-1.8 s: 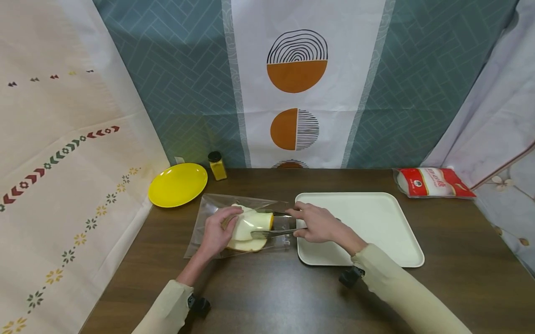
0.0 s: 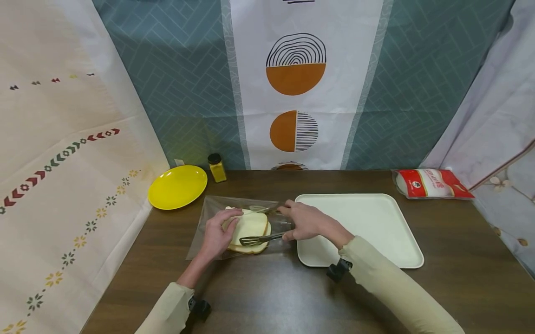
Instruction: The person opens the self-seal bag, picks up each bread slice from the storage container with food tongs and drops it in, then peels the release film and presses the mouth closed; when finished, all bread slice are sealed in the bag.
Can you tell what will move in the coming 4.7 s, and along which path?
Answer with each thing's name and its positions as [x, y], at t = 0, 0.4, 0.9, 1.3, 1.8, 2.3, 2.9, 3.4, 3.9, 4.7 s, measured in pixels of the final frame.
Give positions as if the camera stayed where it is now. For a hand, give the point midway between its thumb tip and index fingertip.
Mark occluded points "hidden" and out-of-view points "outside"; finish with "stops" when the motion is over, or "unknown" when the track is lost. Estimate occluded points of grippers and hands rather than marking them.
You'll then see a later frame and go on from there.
metal food tongs: [279, 225] [280, 224] [285, 222] [294, 222] [311, 224] [360, 220] [428, 232] [463, 255] [471, 266] [467, 268]
right hand: [278, 224] [279, 223] [284, 221] [294, 223] [311, 225] [357, 220] [426, 230] [465, 249] [475, 268] [470, 270]

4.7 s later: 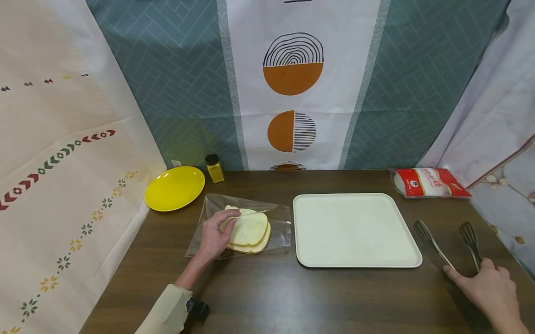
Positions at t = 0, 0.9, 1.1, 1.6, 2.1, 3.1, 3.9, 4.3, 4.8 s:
left hand: [235, 218] [236, 217] [237, 217] [236, 217] [236, 217] [233, 219] [233, 196] [263, 196] [270, 204]
right hand: [468, 269] [376, 260] [308, 280] [264, 261] [270, 251] [264, 241] stops

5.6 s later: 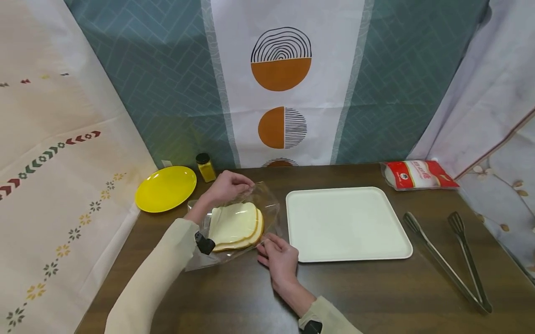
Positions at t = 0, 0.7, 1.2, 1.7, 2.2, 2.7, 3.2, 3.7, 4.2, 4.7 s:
clear self-seal bag: [232, 226] [239, 217] [243, 210] [242, 218] [244, 233] [250, 243] [262, 257] [265, 260] [273, 261] [271, 263]
white bread slice: [234, 223] [237, 221] [241, 223] [247, 240] [251, 263] [255, 268] [267, 287] [268, 291] [249, 296] [247, 298]
white bread slice: [241, 234] [250, 210] [252, 206] [254, 221] [255, 240] [258, 248] [270, 264] [272, 270] hidden hidden
thin release film strip: hidden hidden hidden hidden hidden hidden hidden [263, 220] [275, 225] [281, 229]
left hand: [248, 188] [204, 178] [184, 180] [179, 193] [181, 219] [188, 238] [203, 245] [210, 247] [213, 249] [215, 252]
right hand: [263, 237] [272, 211] [280, 188] [285, 187] [286, 202] [298, 218] [308, 226] [315, 219] [217, 240] [208, 245]

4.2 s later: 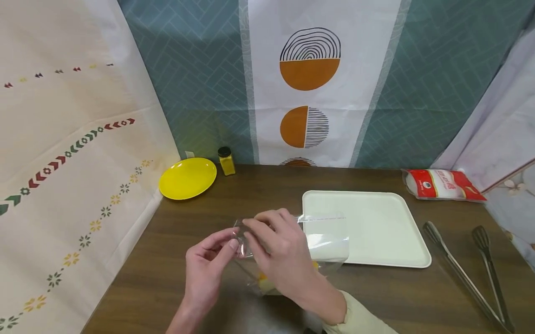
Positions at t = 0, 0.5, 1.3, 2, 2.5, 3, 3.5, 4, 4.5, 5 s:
white bread slice: [269, 284] [267, 285] [272, 285] [280, 283] [286, 282] [287, 282] stops
white bread slice: hidden hidden hidden hidden [287, 268] [291, 265] [291, 262] [291, 262] [291, 258] [292, 257]
thin release film strip: [297, 219] [302, 224] [303, 225] [304, 221] [283, 212] [290, 213] [306, 209] [319, 207] [354, 194] [388, 191]
left hand: [236, 237] [238, 240] [241, 242] [240, 237] [237, 235] [236, 234] [236, 233] [235, 231] [234, 227] [235, 225]
right hand: [242, 228] [233, 232] [237, 229] [253, 216] [273, 208] [308, 191] [337, 183] [364, 177] [399, 171] [439, 171]

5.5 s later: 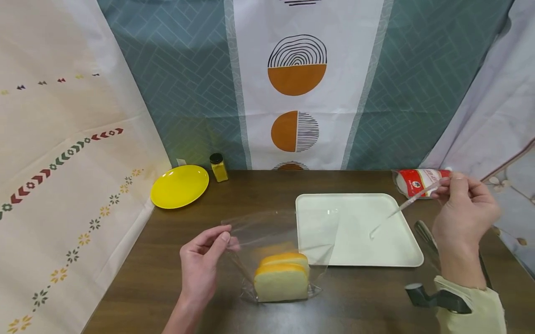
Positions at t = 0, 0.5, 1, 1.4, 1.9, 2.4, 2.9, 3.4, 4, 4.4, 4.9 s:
thin release film strip: [405, 205] [419, 247] [422, 263] [417, 275] [420, 278] [423, 282] stops
right hand: [450, 174] [434, 207] [445, 248] [430, 274] [435, 274] [452, 270] [411, 242] [334, 222] stops

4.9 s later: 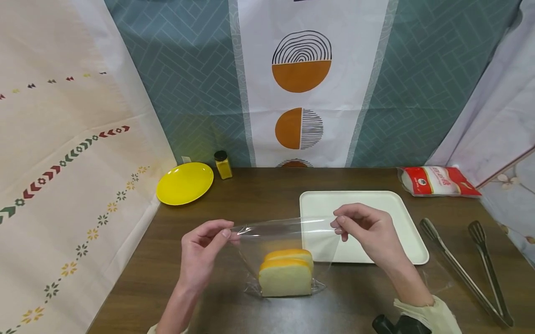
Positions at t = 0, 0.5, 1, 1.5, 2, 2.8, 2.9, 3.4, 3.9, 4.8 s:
right hand: [334, 218] [337, 222] [339, 226] [340, 228] [341, 228] [340, 229] [340, 229] [339, 232] [339, 231] [333, 236]

